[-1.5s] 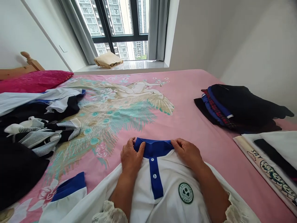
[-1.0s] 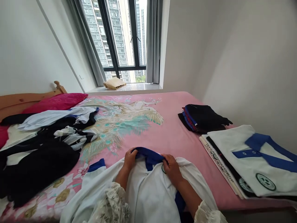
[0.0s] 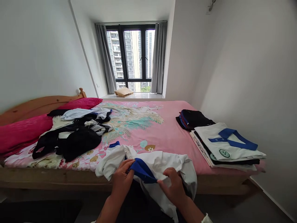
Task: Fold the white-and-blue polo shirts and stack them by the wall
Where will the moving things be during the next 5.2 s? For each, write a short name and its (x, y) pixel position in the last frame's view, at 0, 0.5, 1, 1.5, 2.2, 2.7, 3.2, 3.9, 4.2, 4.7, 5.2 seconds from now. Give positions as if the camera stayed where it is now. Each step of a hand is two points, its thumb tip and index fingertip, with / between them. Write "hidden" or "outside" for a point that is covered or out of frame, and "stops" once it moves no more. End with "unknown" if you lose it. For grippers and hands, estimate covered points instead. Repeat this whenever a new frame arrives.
left hand: (134, 166)/(137, 162) (137, 176)/(140, 178) (139, 171)/(143, 169) (141, 175)/(142, 171) (140, 162)/(142, 158) (132, 160)/(136, 155) unknown
right hand: (161, 178)/(162, 174) (167, 159)/(166, 167) (156, 170)/(157, 165) (161, 157)/(159, 155) (158, 152)/(155, 150) (173, 149)/(171, 151) (163, 176)/(161, 175) (167, 152)/(166, 156) (171, 150)/(171, 155) (180, 170)/(180, 176) (181, 163)/(181, 169)

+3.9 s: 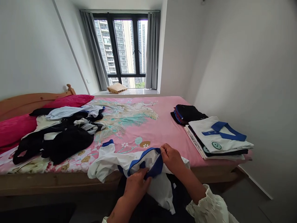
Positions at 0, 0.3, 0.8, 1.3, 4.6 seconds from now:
white-and-blue long-sleeved polo shirt: (144, 167) (144, 166) (144, 170) (142, 169) (154, 152)
left hand: (149, 176)/(150, 169) (138, 174)/(141, 168) (127, 164)/(132, 161) (129, 164)/(132, 165) unknown
right hand: (162, 148)/(161, 152) (166, 146)/(166, 151) (175, 165)/(175, 171) (176, 158)/(176, 164) (183, 74)/(191, 76)

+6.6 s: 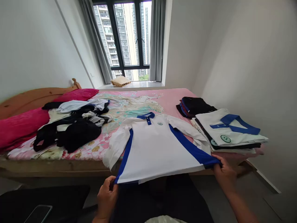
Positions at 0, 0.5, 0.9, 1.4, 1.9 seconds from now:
left hand: (116, 181)/(114, 178) (122, 183)/(120, 181) (130, 179)/(127, 177) (113, 183)/(114, 175) (108, 197)/(108, 194)
right hand: (216, 162)/(213, 155) (215, 167)/(213, 160) (213, 169)/(211, 162) (214, 166)/(211, 156) (231, 174)/(229, 170)

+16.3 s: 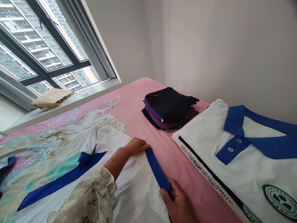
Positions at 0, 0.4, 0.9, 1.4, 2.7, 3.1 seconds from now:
white-and-blue long-sleeved polo shirt: (123, 195) (128, 191) (88, 212) outside outside outside
left hand: (151, 145)/(144, 151) (151, 143)/(145, 149) (145, 176)/(145, 164) (136, 209)/(129, 186) outside outside
right hand: (162, 187)/(163, 183) (165, 188)/(164, 182) (167, 188)/(167, 176) (168, 199)/(167, 181) (136, 200)/(132, 184) (136, 198)/(131, 183)

